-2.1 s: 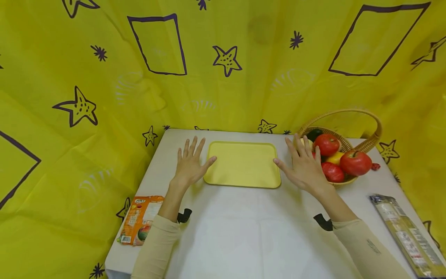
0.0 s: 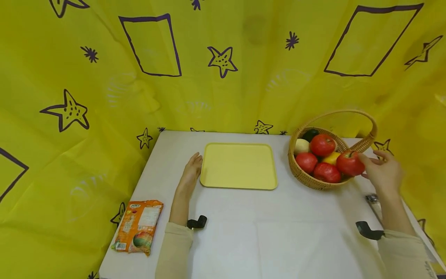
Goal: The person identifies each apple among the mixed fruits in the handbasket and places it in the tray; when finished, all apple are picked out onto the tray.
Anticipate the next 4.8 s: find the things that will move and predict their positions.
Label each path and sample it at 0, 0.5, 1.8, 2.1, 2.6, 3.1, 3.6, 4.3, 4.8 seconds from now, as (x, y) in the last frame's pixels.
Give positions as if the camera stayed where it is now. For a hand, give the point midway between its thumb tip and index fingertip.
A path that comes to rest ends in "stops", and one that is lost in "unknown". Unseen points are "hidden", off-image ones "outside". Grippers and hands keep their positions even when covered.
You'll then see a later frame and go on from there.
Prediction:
red apple: (351, 164) (349, 164) (342, 158) (331, 157) (309, 152) (286, 147) (268, 144) (250, 142) (237, 143)
left hand: (203, 157) (203, 165) stops
right hand: (371, 153) (368, 154) (359, 149) (348, 149) (327, 143) (302, 138) (282, 134) (261, 133) (247, 135)

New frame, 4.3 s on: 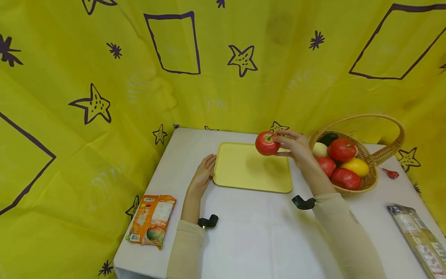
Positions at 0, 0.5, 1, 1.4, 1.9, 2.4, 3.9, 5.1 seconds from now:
red apple: (268, 143) (253, 144) (244, 143) (238, 144) (231, 147) stops
right hand: (278, 135) (264, 136) (254, 135) (246, 137) (239, 139) (240, 139) (311, 130) (366, 141)

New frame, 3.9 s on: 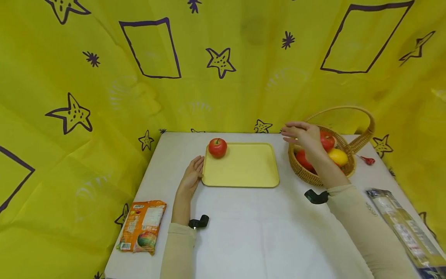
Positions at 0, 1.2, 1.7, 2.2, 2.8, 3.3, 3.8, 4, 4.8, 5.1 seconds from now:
red apple: (325, 142) (322, 142) (322, 142) (321, 141) (318, 139) (318, 138) (317, 139) (317, 141) (298, 148) (286, 148)
right hand: (290, 126) (341, 132) unknown

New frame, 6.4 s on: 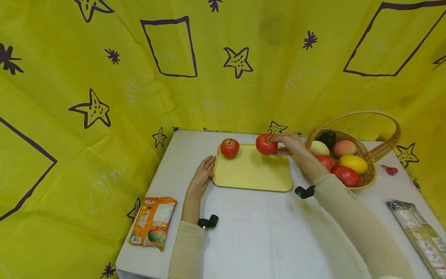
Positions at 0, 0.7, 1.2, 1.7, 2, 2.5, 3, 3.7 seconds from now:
red apple: (267, 144) (258, 147) (256, 149) stops
right hand: (274, 139) (265, 142) (262, 143) (262, 142) (267, 140) (276, 135) (290, 135) (316, 142)

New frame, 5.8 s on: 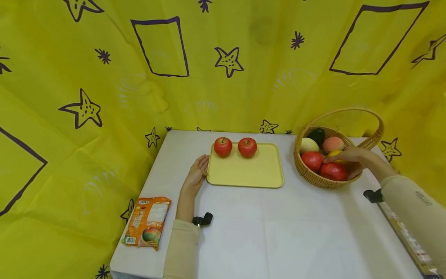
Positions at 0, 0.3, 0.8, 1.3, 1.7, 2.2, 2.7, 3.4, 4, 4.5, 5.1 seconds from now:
red apple: (334, 171) (334, 171) (338, 169) (345, 160) (342, 153) (334, 147) (328, 145) (302, 148) (280, 149) (265, 150) (252, 152)
right hand: (337, 159) (336, 161) (344, 160) (354, 149) (349, 144) (342, 138) (334, 139) (307, 145) (284, 145) (269, 146) (255, 149)

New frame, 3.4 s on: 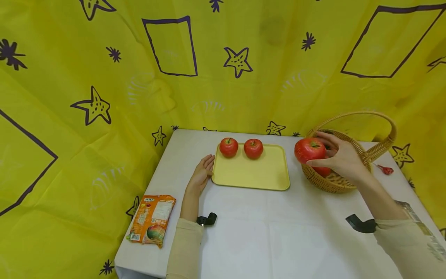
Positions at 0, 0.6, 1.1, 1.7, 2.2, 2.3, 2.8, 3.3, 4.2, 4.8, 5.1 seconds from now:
red apple: (311, 151) (287, 151) (272, 151) (258, 153) (248, 155) (246, 156) (236, 159) (231, 161) stops
right hand: (316, 147) (292, 147) (276, 148) (262, 150) (252, 153) (250, 154) (240, 156) (235, 159) (236, 159) (244, 155) (252, 149)

